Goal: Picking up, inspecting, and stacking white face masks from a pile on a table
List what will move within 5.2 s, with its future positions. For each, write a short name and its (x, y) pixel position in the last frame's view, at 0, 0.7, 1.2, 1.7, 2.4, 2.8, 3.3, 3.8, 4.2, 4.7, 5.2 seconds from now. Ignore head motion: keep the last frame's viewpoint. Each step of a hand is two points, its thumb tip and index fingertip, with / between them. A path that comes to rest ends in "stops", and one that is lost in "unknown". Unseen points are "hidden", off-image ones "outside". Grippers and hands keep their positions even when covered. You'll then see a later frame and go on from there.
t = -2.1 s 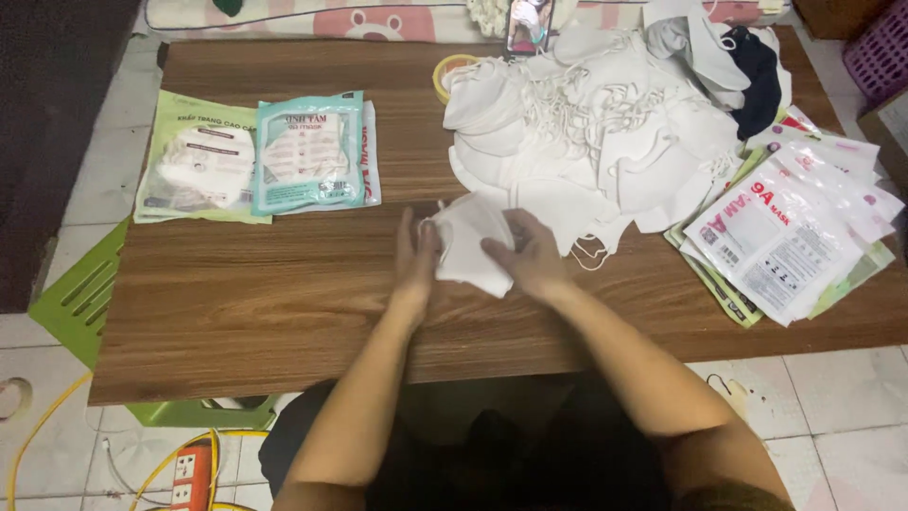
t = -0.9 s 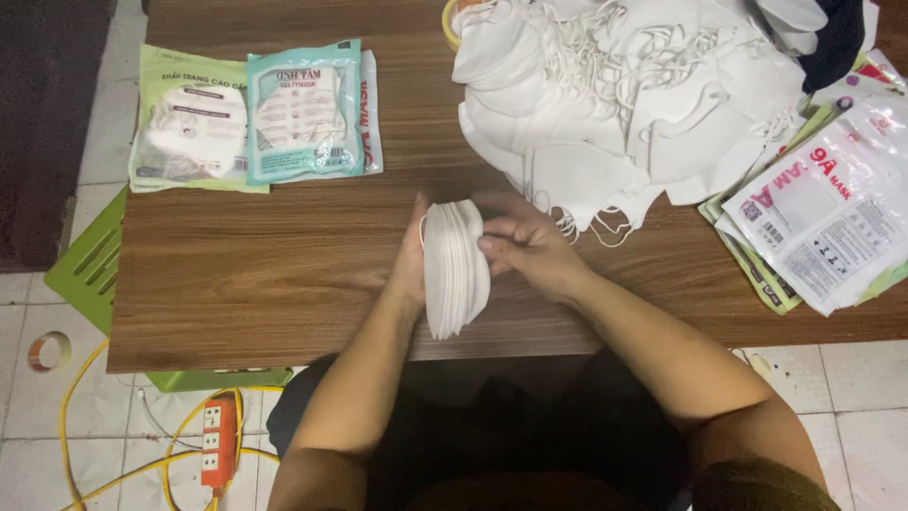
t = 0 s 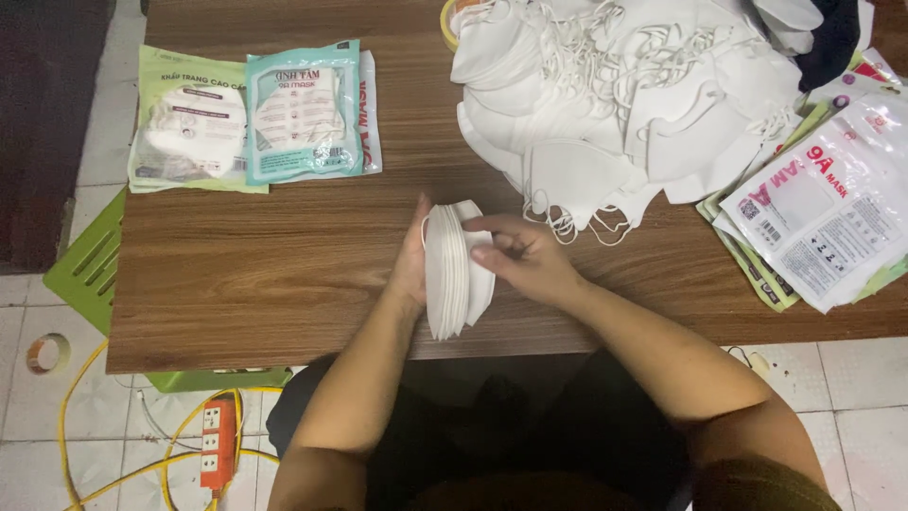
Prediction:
stack of white face masks: (457, 268) (458, 269) (458, 268) (460, 268) (461, 268) (461, 265) (463, 265) (466, 256) (489, 204) (329, 147) (225, 142)
white 9A MASK plastic bag: (820, 203) (820, 203) (820, 203) (820, 203) (820, 203) (820, 203) (820, 203) (820, 203) (820, 203) (846, 205) (693, 234)
left hand: (426, 210)/(453, 224) (427, 208)/(453, 221) (429, 207)/(455, 220) (430, 207)/(454, 220) (434, 207)/(456, 219) (435, 207)/(456, 218) (437, 207)/(458, 218) (428, 186)/(447, 200) (482, 225)/(465, 236) (345, 184)/(343, 148) (253, 186)/(254, 157)
right hand: (475, 253)/(465, 226) (469, 263)/(464, 225) (478, 244)/(466, 218) (485, 252)/(477, 219) (481, 246)/(472, 222) (471, 253)/(466, 221) (471, 253)/(467, 215) (482, 238)/(488, 201) (521, 206)/(528, 175) (737, 215)/(757, 207) (691, 171)/(702, 199)

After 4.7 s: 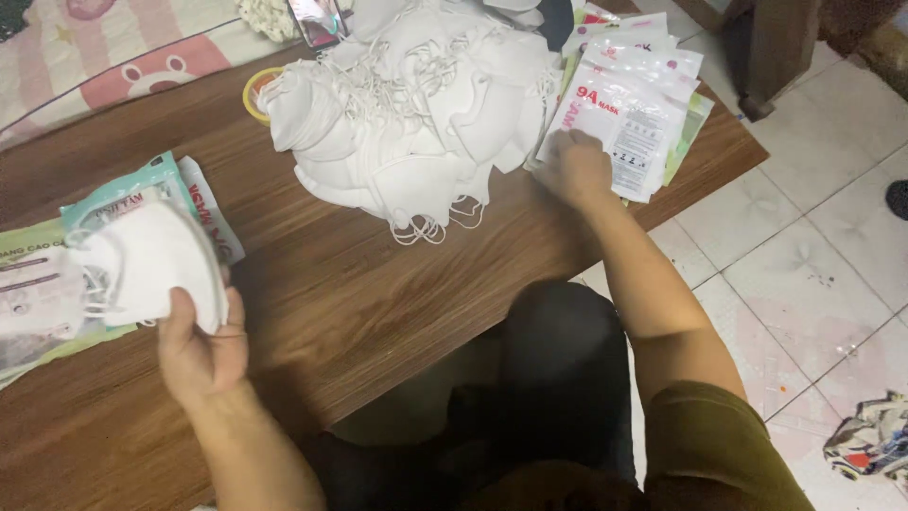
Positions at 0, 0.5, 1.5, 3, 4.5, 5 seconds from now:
stack of white face masks: (153, 265) (39, 307) (326, 291) (323, 333) hidden hidden
white 9A MASK plastic bag: (613, 128) (515, 199) (251, 391) (230, 380) (103, 404) outside
left hand: (182, 291)/(174, 260) (89, 334)/(83, 307) (301, 322)/(286, 302) (281, 336)/(265, 318) (126, 435)/(114, 431) (26, 347)/(31, 309)
right hand: (545, 168)/(556, 156) (485, 151)/(506, 168) (324, 283)/(307, 254) (304, 320)/(302, 304) (293, 250)/(295, 246) (388, 220)/(387, 218)

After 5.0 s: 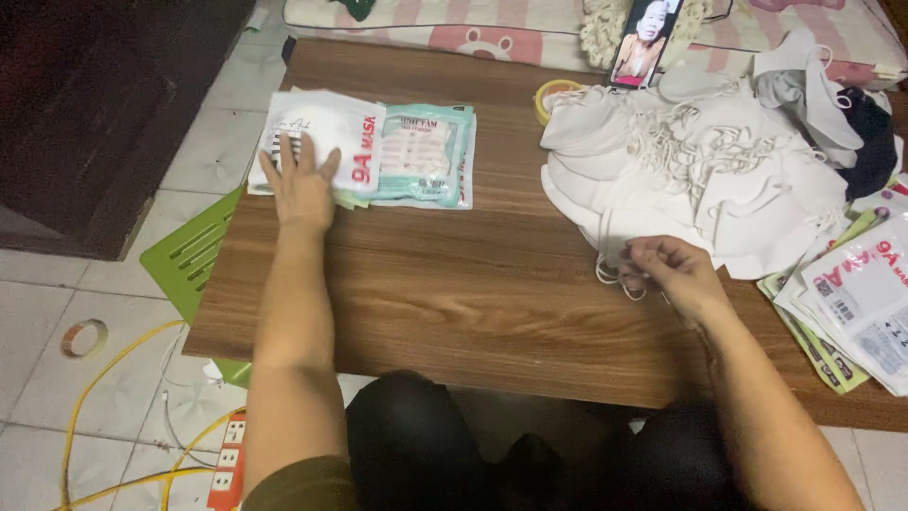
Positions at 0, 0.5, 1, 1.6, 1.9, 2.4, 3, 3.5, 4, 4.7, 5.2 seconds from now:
small stack of white face masks: hidden hidden hidden (626, 239) (615, 246) (626, 241) (590, 293) (563, 276) (548, 264) (575, 291) (571, 289)
white face mask: hidden hidden hidden hidden hidden hidden hidden (622, 245) (639, 237) (581, 291) hidden
left hand: (321, 181)/(340, 158) (429, 215)/(434, 147) (545, 298)/(556, 257) (554, 312)/(542, 282) (550, 296)/(544, 264) (598, 271)/(602, 257) (567, 258)/(566, 252) (542, 247)/(555, 246) (528, 243)/(535, 242) (555, 256)/(565, 252) (548, 259)/(557, 257)
right hand: (631, 250)/(625, 248) (669, 241)/(676, 219) (630, 261)/(640, 232) (631, 252)/(637, 226) (646, 245)/(643, 230) (665, 234)/(659, 231) (609, 262)/(606, 256) (628, 250)/(641, 225) (658, 226)/(662, 216) (578, 267)/(581, 261) (591, 255)/(591, 248)

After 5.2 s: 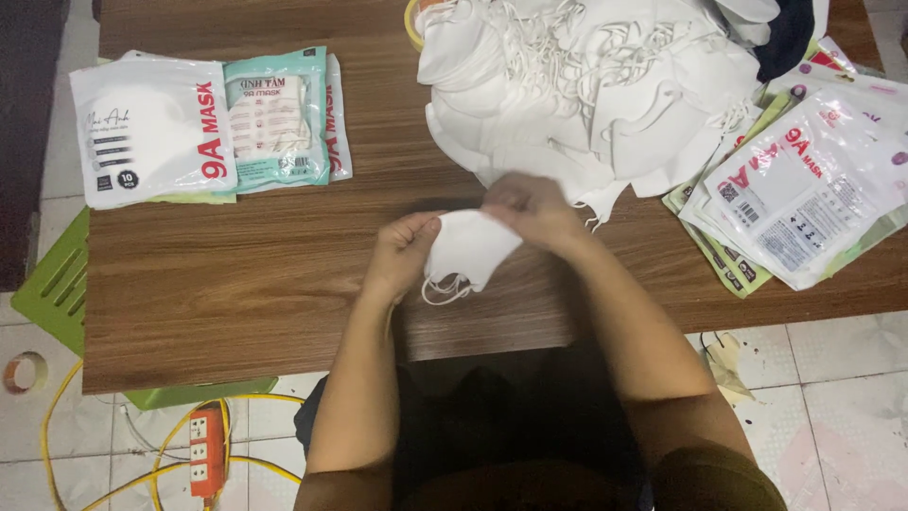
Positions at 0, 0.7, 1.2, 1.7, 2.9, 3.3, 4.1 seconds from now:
small stack of white face masks: (468, 250) (452, 242) (463, 250) (471, 251) (438, 228) (465, 247) (470, 248)
white face mask: hidden (520, 191) (482, 245) (478, 248) hidden hidden hidden
white face mask: hidden hidden hidden hidden (508, 177) (476, 242) (474, 244)
left hand: (438, 222)/(449, 216) (423, 214)/(431, 212) (431, 212)/(439, 208) (441, 221)/(446, 209) (411, 209)/(417, 202) (435, 215)/(443, 206) (446, 220)/(451, 209)
right hand: (483, 209)/(484, 199) (540, 168)/(550, 162) (480, 213)/(483, 202) (471, 219)/(477, 209) (532, 156)/(529, 148) (474, 212)/(476, 200) (467, 213)/(471, 201)

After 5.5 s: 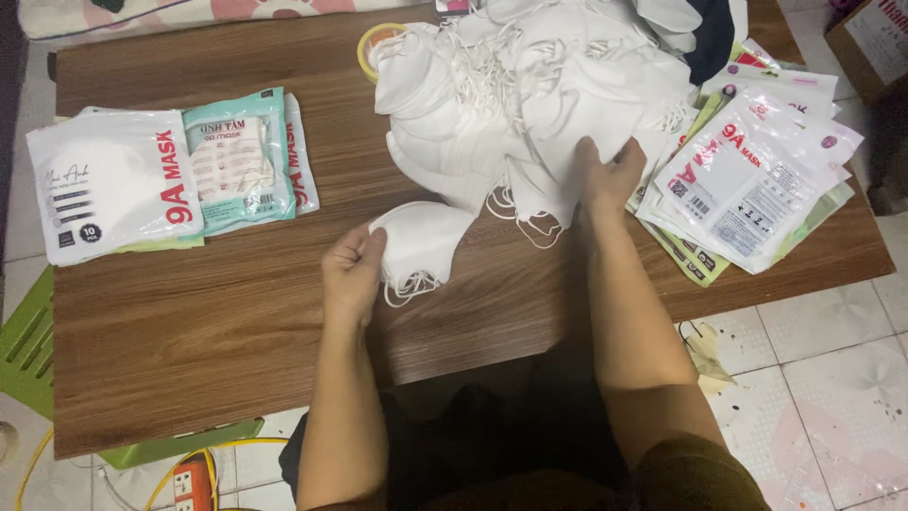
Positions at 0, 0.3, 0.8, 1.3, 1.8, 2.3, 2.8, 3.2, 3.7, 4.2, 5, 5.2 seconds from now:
small stack of white face masks: (421, 244) (419, 244) (379, 223) (375, 218) (375, 219) (368, 219) (412, 237) (423, 242) (441, 267) (451, 271) (433, 252) (431, 251)
bunch of white face masks: (585, 121) (568, 117) (518, 155) (520, 187) (518, 190) (537, 227) (508, 204) (484, 201) stops
white face mask: hidden hidden hidden hidden hidden hidden (542, 171) (545, 181) (464, 259) (456, 268) hidden hidden
left hand: (382, 228)/(383, 219) (380, 227)/(382, 219) (339, 221)/(339, 212) (331, 218)/(329, 207) (331, 219)/(330, 207) (327, 219)/(322, 207) (369, 223)/(371, 210) (386, 226)/(381, 212) (418, 238)/(419, 228) (423, 237)/(428, 227) (402, 231)/(401, 222) (398, 230)/(395, 222)
right hand: (578, 139)/(609, 133) (551, 140)/(580, 133) (547, 158)/(543, 146) (617, 155)/(607, 133) (522, 192)/(560, 167) (555, 219)/(535, 172) (548, 176)/(567, 147) (558, 151)/(565, 146) (447, 240)/(452, 223) (438, 242)/(445, 225) (564, 162)/(590, 139) (554, 172)/(574, 152)

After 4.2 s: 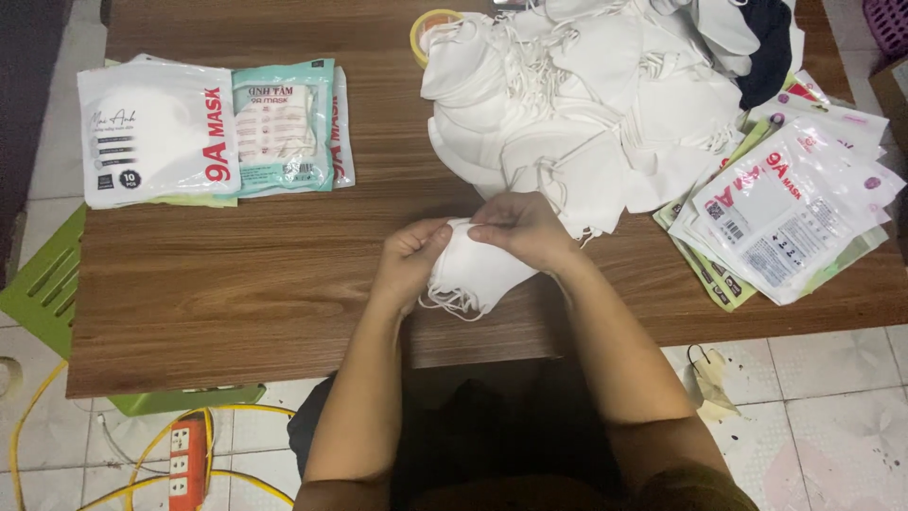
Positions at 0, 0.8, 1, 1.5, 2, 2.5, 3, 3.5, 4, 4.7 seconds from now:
small stack of white face masks: (475, 267) (460, 246) (457, 245) (455, 247) (450, 241) (457, 257) (473, 264) (465, 253) (453, 241) (451, 240)
bunch of white face masks: (579, 187) (579, 187) (579, 187) (579, 187) (579, 187) (579, 187) (579, 187) (579, 187) (559, 203) (557, 217)
white face mask: hidden (569, 183) (570, 183) (569, 185) (584, 174) (491, 249) (479, 261) hidden hidden hidden
left hand: (452, 229)/(458, 220) (431, 220)/(431, 211) (427, 219)/(426, 210) (428, 219)/(427, 212) (421, 215)/(421, 206) (433, 219)/(433, 209) (446, 225)/(451, 217) (450, 225)/(448, 213) (428, 222)/(429, 209) (426, 223)/(441, 213)
right hand: (466, 236)/(475, 220) (601, 173)/(630, 153) (588, 182)/(611, 163) (585, 185)/(607, 165) (614, 162)/(629, 159) (483, 213)/(480, 200) (465, 238)/(476, 235) (460, 236)/(474, 198) (592, 163)/(606, 152) (564, 175)/(570, 164)

